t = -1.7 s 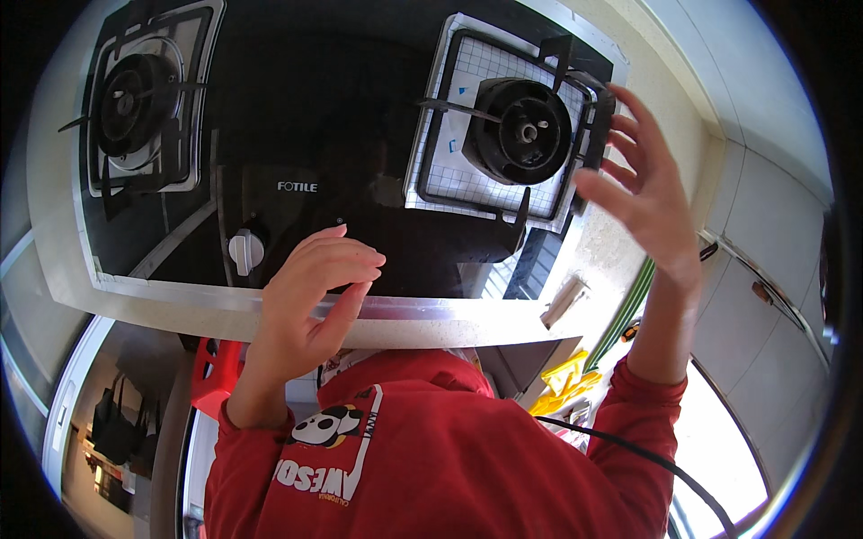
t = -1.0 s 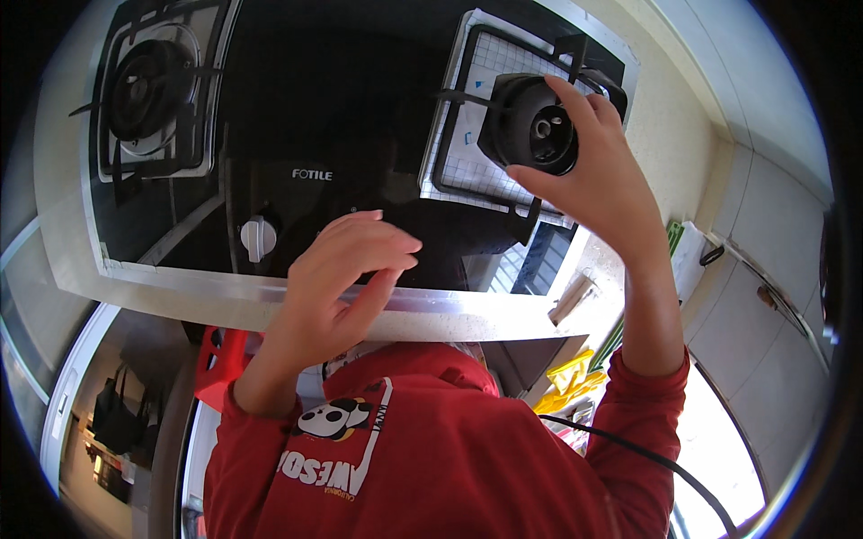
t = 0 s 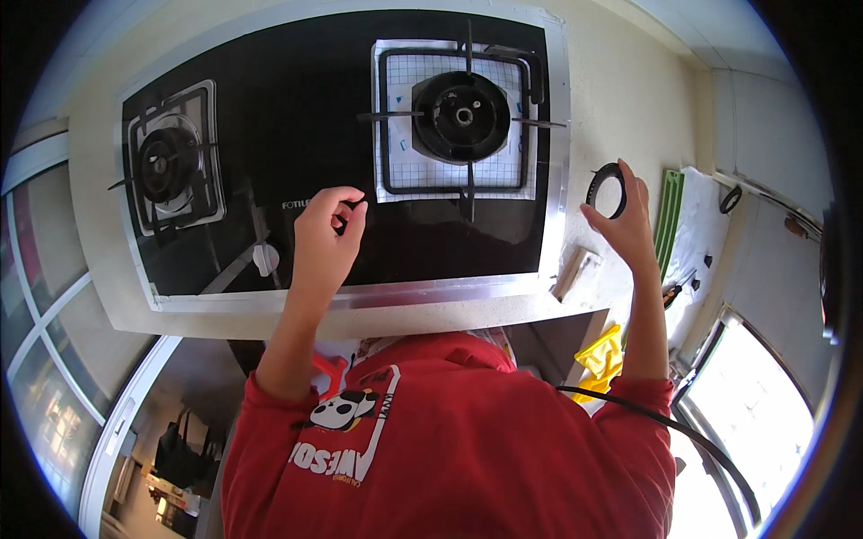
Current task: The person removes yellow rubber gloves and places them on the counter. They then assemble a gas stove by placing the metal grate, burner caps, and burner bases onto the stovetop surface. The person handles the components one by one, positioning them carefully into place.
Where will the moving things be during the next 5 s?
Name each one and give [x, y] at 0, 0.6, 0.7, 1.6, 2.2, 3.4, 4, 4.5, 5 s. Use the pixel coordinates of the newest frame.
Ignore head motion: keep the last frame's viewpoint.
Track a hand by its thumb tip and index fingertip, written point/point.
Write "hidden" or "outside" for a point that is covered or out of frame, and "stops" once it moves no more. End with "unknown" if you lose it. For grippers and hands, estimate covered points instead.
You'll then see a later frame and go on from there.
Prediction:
black burner ring: [607, 193] [607, 197] [608, 197] [606, 207] [606, 207] [606, 207] [606, 207] [606, 191] [478, 128]
square metal stove grate: [461, 120] [461, 120] [461, 120] [460, 122] [470, 118] [371, 281] stops
left hand: [362, 206]/[357, 195] [340, 172]/[337, 159] [343, 155]/[340, 140] [357, 127]/[349, 119] [348, 124]/[339, 116] [287, 298]/[285, 288] [265, 297]/[260, 277] [220, 311]/[222, 303] [222, 304]/[226, 296]
right hand: [588, 207]/[620, 159] [590, 209]/[618, 166] [590, 210]/[618, 166] [560, 129]/[561, 119] [583, 131]/[585, 123] [464, 297]/[460, 293] [580, 217]/[624, 166] [588, 210]/[619, 153] [491, 168]/[467, 85]

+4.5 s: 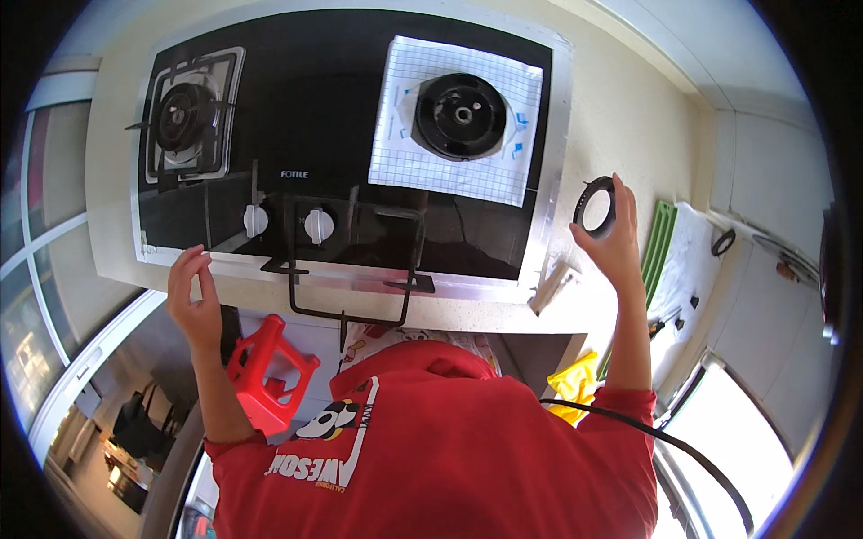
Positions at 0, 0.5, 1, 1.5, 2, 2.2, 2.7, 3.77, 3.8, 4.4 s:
black burner ring: [596, 208] [477, 124] [464, 118] stops
square metal stove grate: [355, 261] [355, 261] [355, 261] [355, 261] [355, 261] [355, 261] [355, 261] [420, 193] [434, 173] [463, 114]
left hand: [201, 263]/[205, 255] [206, 257]/[211, 249] [208, 249]/[215, 242] [214, 249]/[221, 241] [220, 249]/[226, 241] [222, 247]/[227, 240] [234, 277]/[229, 255] [301, 200]/[296, 190] [313, 175]/[308, 165] [372, 105]/[366, 98]
right hand: [577, 226]/[613, 174] [484, 167]/[472, 85] [480, 159]/[451, 86] [473, 154]/[439, 88] [469, 157]/[438, 90] [464, 160]/[436, 88] [490, 244]/[485, 232] [539, 223]/[544, 217] [553, 204]/[559, 198] [559, 139]/[562, 134]

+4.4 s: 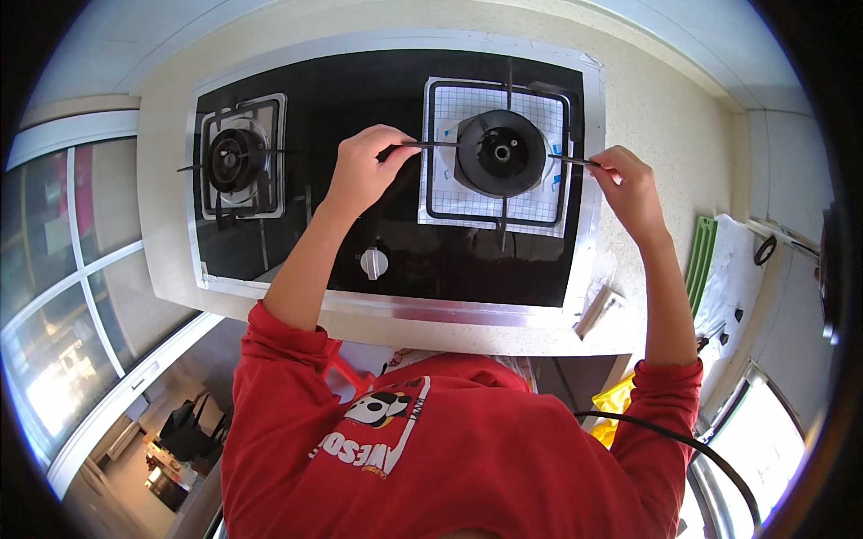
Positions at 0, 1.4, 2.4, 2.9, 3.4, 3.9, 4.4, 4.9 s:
small black burner cap: [723, 337] [723, 337] [723, 337] [723, 337] [719, 331] [756, 365] [716, 418] [547, 173]
left hand: [414, 148]/[408, 141] [427, 196]/[414, 194] [373, 205]/[375, 195] [396, 245]/[400, 224] [371, 319]/[375, 307] [397, 321]/[400, 312] [340, 340]/[341, 331] [337, 316]/[341, 308]
right hand: [594, 167]/[597, 161] [561, 191]/[568, 193] [622, 304]/[620, 307] [690, 348]/[689, 346] [713, 331]/[722, 318] [746, 363]/[760, 336] [712, 390]/[732, 344] [563, 193]/[557, 147]

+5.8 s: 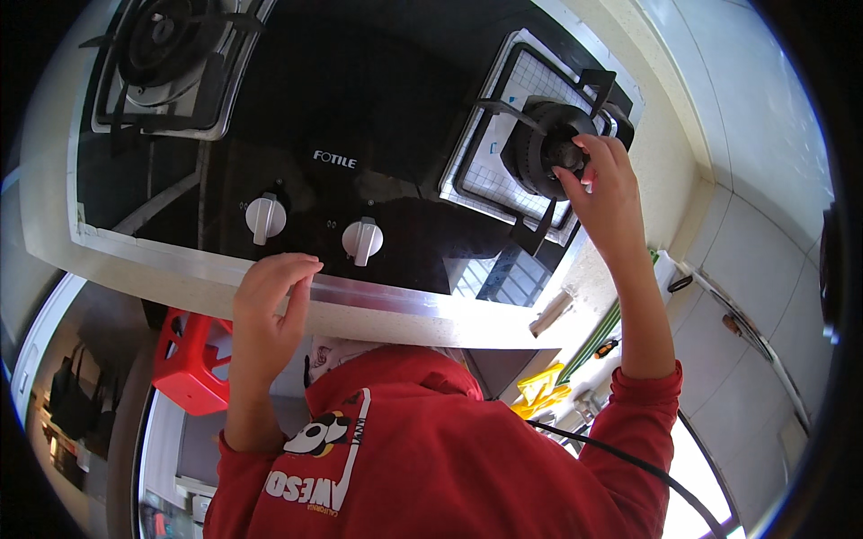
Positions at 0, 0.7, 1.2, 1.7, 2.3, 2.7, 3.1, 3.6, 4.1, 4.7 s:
small black burner cap: [643, 326] [643, 326] [643, 326] [643, 326] [643, 326] [643, 326] [643, 326] [640, 322] [683, 379] [710, 388]
left hand: [305, 279]/[313, 268] [310, 269]/[321, 257] [312, 266]/[321, 255] [315, 271]/[321, 257] [523, 192]/[540, 178] [524, 136]/[536, 117] [525, 117]/[532, 102] [393, 230]/[390, 213] [525, 220]/[535, 207] [549, 190]/[575, 160]
right hand: [563, 171]/[576, 141] [570, 170]/[572, 140] [567, 172]/[575, 141] [604, 209]/[608, 204] [580, 352]/[581, 342] [572, 376]/[569, 371] [623, 341]/[626, 339] [633, 315]/[642, 313] [669, 374]/[682, 347] [663, 366]/[716, 349]

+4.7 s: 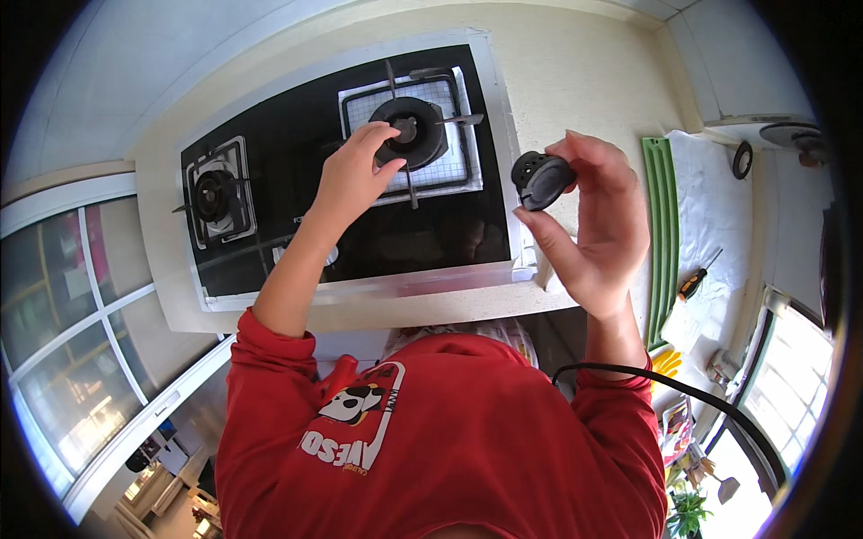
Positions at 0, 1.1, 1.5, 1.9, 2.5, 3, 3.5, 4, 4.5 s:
small black burner cap: [405, 129] [405, 129] [405, 129] [405, 129] [405, 129] [405, 129] [405, 129] [410, 128] [293, 157]
small black burner cap: [542, 179] [627, 364] [641, 413] [649, 423] [680, 413] [651, 330] [544, 219] [509, 202] [420, 126]
left hand: [398, 161]/[395, 132] [581, 373]/[636, 380] [601, 408]/[666, 446] [613, 417]/[675, 459] [638, 414]/[691, 458] [597, 356]/[642, 380] [398, 154]/[394, 133] [410, 142]/[404, 125] [308, 173]/[280, 171]
right hand: [522, 216]/[569, 134] [666, 325]/[614, 334] [691, 384]/[643, 407] [657, 443]/[690, 401] [641, 450]/[732, 422] [635, 379]/[702, 321] [551, 231]/[543, 195] [518, 220]/[517, 186] [436, 142]/[418, 112]

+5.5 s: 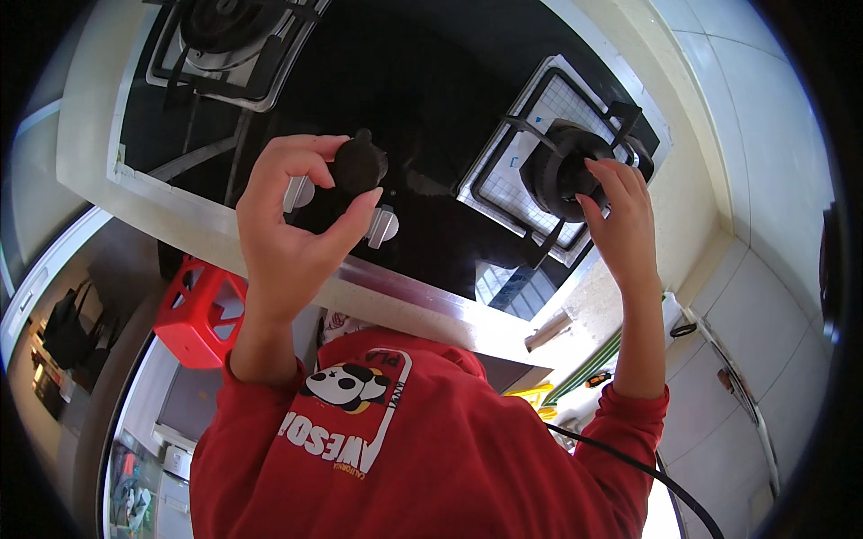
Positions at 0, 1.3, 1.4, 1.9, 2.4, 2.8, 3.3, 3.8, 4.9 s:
small black burner cap: [359, 164] [322, 166] [319, 164] [304, 182] [335, 318] [388, 411] [220, 347] [357, 310] [568, 338]
black burner ring: [684, 329] [684, 329] [684, 329] [684, 329] [684, 329] [684, 329] [684, 329] [684, 329] [675, 309]
left hand: [362, 196]/[326, 183] [328, 195]/[295, 187] [328, 194]/[295, 186] [313, 209]/[278, 206] [342, 332]/[316, 340] [385, 413]/[381, 425] [227, 339]/[206, 340] [342, 305]/[344, 295] [543, 336]/[560, 330]
right hand: [586, 198]/[589, 163] [590, 197]/[590, 164] [591, 197]/[589, 166] [600, 192]/[601, 170] [560, 295]/[558, 272] [391, 417]/[391, 387] [285, 337]/[292, 303] [615, 395]/[614, 390] [667, 300]/[674, 297]

